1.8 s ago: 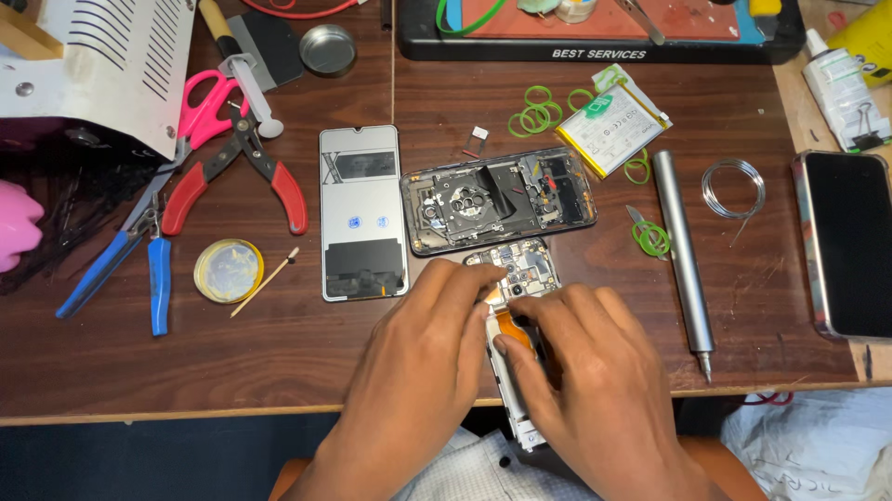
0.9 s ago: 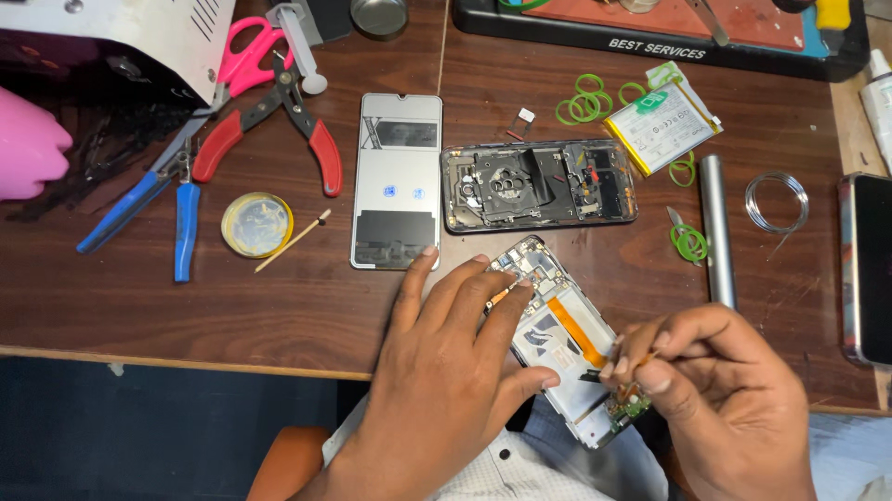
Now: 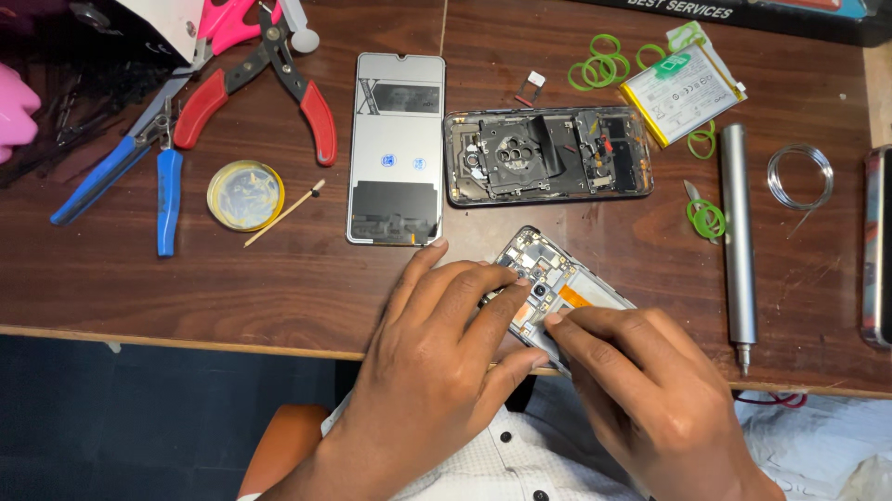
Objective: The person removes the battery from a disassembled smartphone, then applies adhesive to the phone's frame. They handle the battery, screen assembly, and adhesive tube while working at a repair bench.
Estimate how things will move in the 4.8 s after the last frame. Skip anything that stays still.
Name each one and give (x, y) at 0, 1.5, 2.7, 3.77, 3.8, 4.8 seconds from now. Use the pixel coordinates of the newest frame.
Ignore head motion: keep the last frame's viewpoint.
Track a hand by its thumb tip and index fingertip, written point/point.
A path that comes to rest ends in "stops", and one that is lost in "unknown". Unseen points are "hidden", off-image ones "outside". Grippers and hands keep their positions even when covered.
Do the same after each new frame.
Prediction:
open phone chassis with orange flex cables: (574, 317) (579, 310) (595, 310) (582, 315) (581, 314) (596, 318)
left hand: (537, 364)/(518, 294) (518, 346)/(528, 315) (518, 349)/(537, 306) (527, 347)/(524, 307) (526, 346)/(524, 306) (544, 363)/(558, 326)
right hand: (575, 374)/(559, 325) (589, 371)/(556, 318) (592, 374)/(564, 318) (586, 376)/(556, 324) (586, 376)/(555, 323) (611, 385)/(612, 346)

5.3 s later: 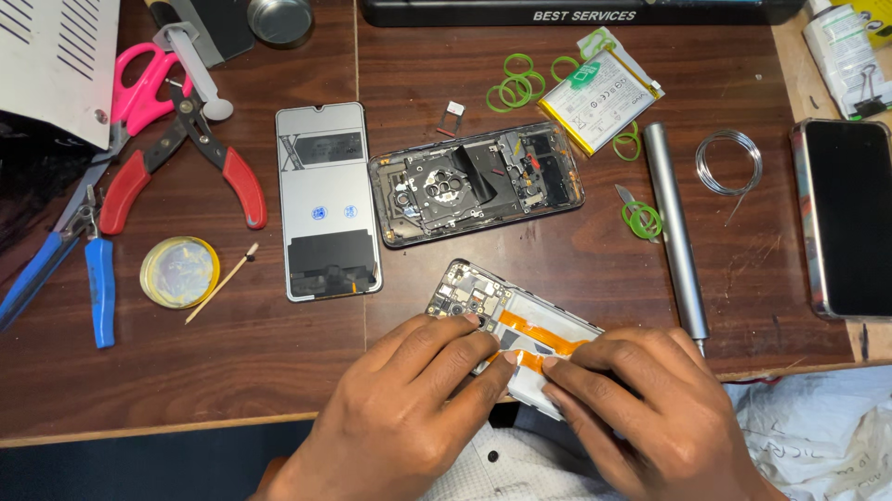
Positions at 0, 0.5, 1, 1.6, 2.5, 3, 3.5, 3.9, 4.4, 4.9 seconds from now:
left hand: (494, 398)/(499, 360) (499, 394)/(505, 353) (498, 397)/(508, 352) (510, 395)/(519, 353) (536, 408)/(549, 358) (560, 425)/(556, 362) (568, 444)/(566, 362) (573, 438)/(570, 361) (536, 417)/(557, 368) (564, 433)/(582, 350)
right hand: (554, 397)/(554, 370) (558, 395)/(550, 367) (558, 395)/(553, 364) (567, 399)/(563, 366) (610, 420)/(617, 397) (648, 366)/(647, 334) (638, 373)/(644, 334) (646, 367)/(658, 331) (634, 362)/(640, 333) (617, 360)/(626, 339)

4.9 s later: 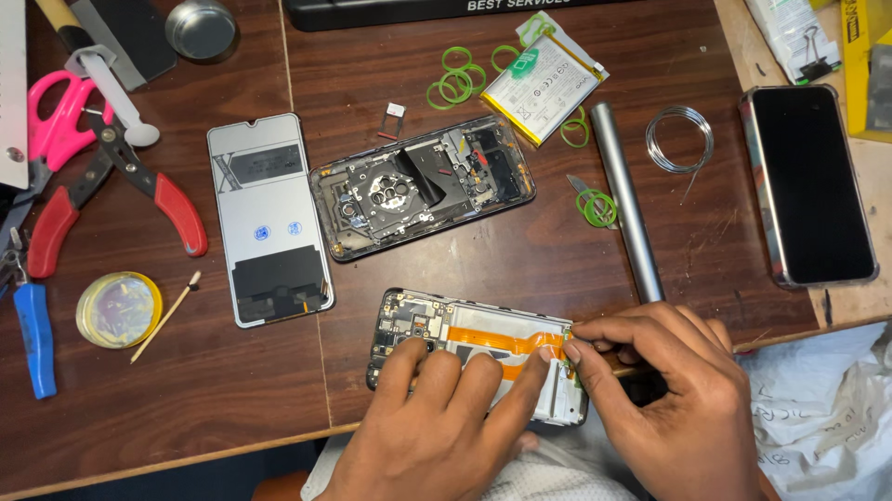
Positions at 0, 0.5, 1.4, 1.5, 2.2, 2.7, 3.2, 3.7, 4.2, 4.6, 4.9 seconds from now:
left hand: (530, 435)/(539, 350) (529, 398)/(555, 346) (567, 433)/(561, 351) (569, 438)/(562, 353) (572, 430)/(563, 348) (569, 431)/(558, 351) (568, 431)/(559, 348) (571, 432)/(573, 335) (577, 426)/(580, 333) stops
right hand: (578, 354)/(585, 332) (591, 347)/(595, 320) (597, 396)/(601, 351) (596, 392)/(598, 350) (606, 386)/(610, 364) (602, 379)/(600, 345) (602, 378)/(595, 347) (597, 388)/(600, 351) (603, 371)/(608, 335) (626, 372)/(629, 349) (620, 373)/(609, 333)

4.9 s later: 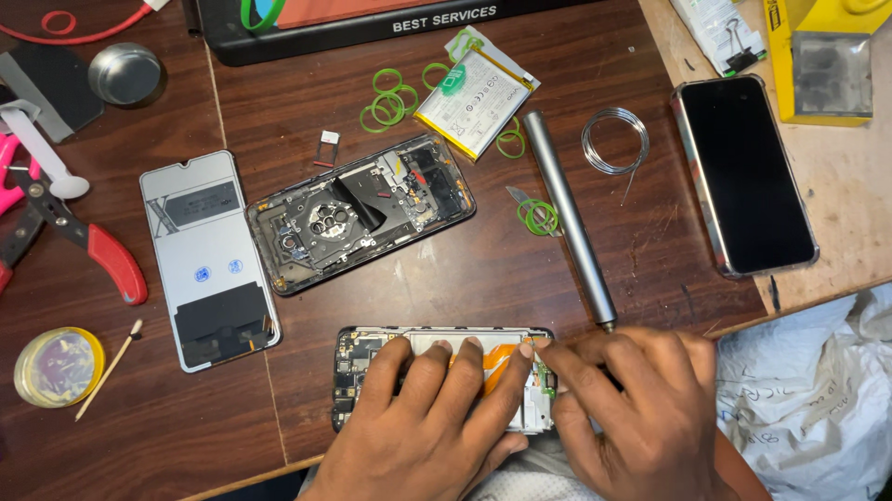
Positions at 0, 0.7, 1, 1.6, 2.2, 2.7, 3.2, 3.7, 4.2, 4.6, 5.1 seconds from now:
open phone chassis with orange flex cables: (445, 380) (450, 387) (450, 391) (530, 482) outside outside outside outside outside (502, 489) outside
left hand: (526, 438)/(518, 350) (530, 454)/(495, 355) (511, 456)/(486, 361) (506, 477)/(492, 385) outside/(464, 397) outside/(474, 413) outside/(469, 425) (437, 500)/(468, 437) (463, 485)/(465, 437) (451, 454)/(447, 397) (439, 466)/(434, 414)
right hand: (568, 383)/(553, 343) (624, 403)/(618, 371) (566, 420)/(582, 374) (600, 402)/(587, 379) (542, 469)/(536, 426) (515, 493)/(523, 467) (520, 495)/(526, 480) outside outside/(503, 499) (503, 464)/(497, 440) (513, 461)/(510, 371)

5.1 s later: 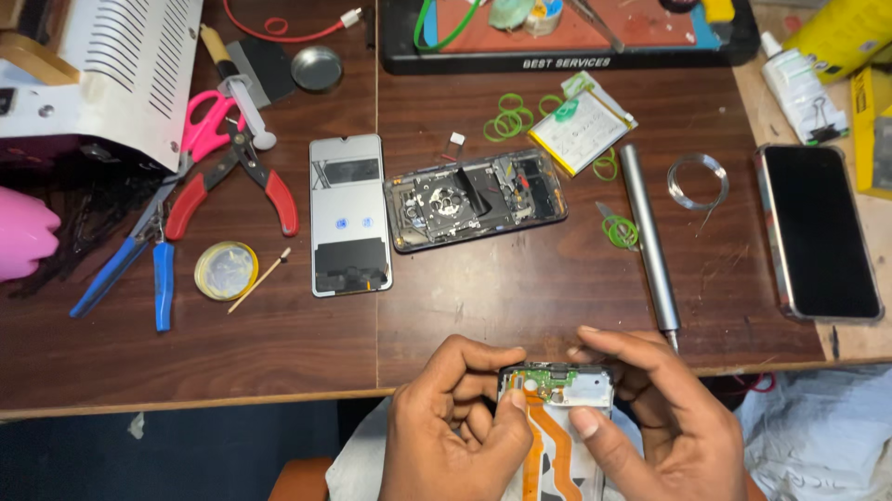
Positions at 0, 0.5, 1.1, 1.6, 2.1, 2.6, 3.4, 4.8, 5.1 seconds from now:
open phone chassis with orange flex cables: (553, 456) (560, 473) (560, 482) stops
left hand: (514, 405)/(515, 364) (516, 416)/(520, 371) (518, 417)/(521, 379) (522, 419)/(523, 379) (538, 417)/(526, 374) (546, 431)/(526, 388) (542, 435)/(524, 393) (540, 436)/(516, 410) (538, 443)/(515, 417)
right hand: (581, 411)/(590, 337) (576, 417)/(573, 368) (588, 423)/(572, 377) (569, 423)/(572, 377) (570, 414)/(571, 370) (574, 431)/(582, 388) (569, 430)/(574, 398) (572, 439)/(573, 403) (570, 449)/(572, 408)

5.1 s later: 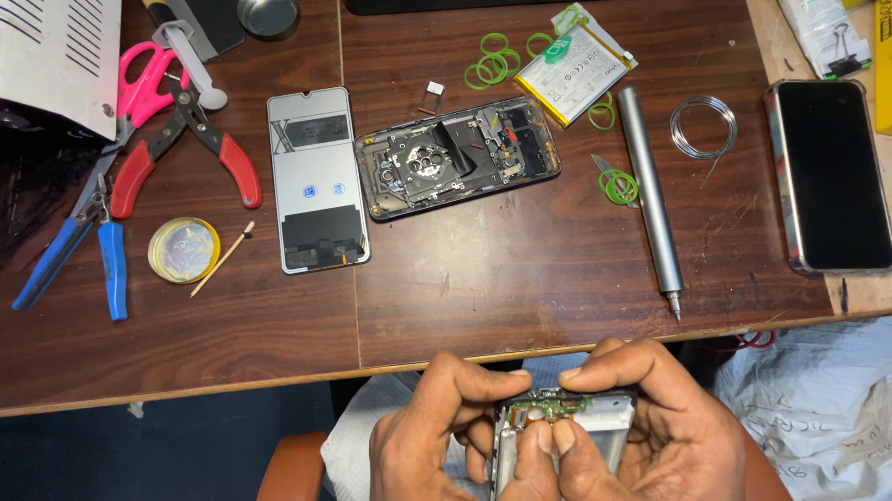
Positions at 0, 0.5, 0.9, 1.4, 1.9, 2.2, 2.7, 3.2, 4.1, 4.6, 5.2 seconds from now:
open phone chassis with orange flex cables: (562, 463) (558, 456) (556, 458) (549, 460) (548, 459) (546, 460) (549, 455) (559, 451) (567, 448) (588, 307) (527, 316)
left hand: (533, 423)/(507, 395) (525, 419)/(522, 368) (523, 423)/(522, 384) (514, 424)/(514, 400) (513, 428)/(509, 405) (511, 430)/(508, 409) (509, 406)/(514, 389) (523, 397)/(532, 372) (519, 388)/(534, 359) (457, 330)/(455, 250) (439, 300)/(435, 223)
right hand: (568, 426)/(569, 383) (579, 440)/(580, 368) (579, 445)/(574, 371) (577, 452)/(576, 378) (575, 450)/(565, 373) (570, 457)/(563, 377) (576, 423)/(571, 350) (597, 403)/(589, 346) (604, 400)/(597, 345) (705, 333)/(727, 234) (589, 401)/(624, 320)

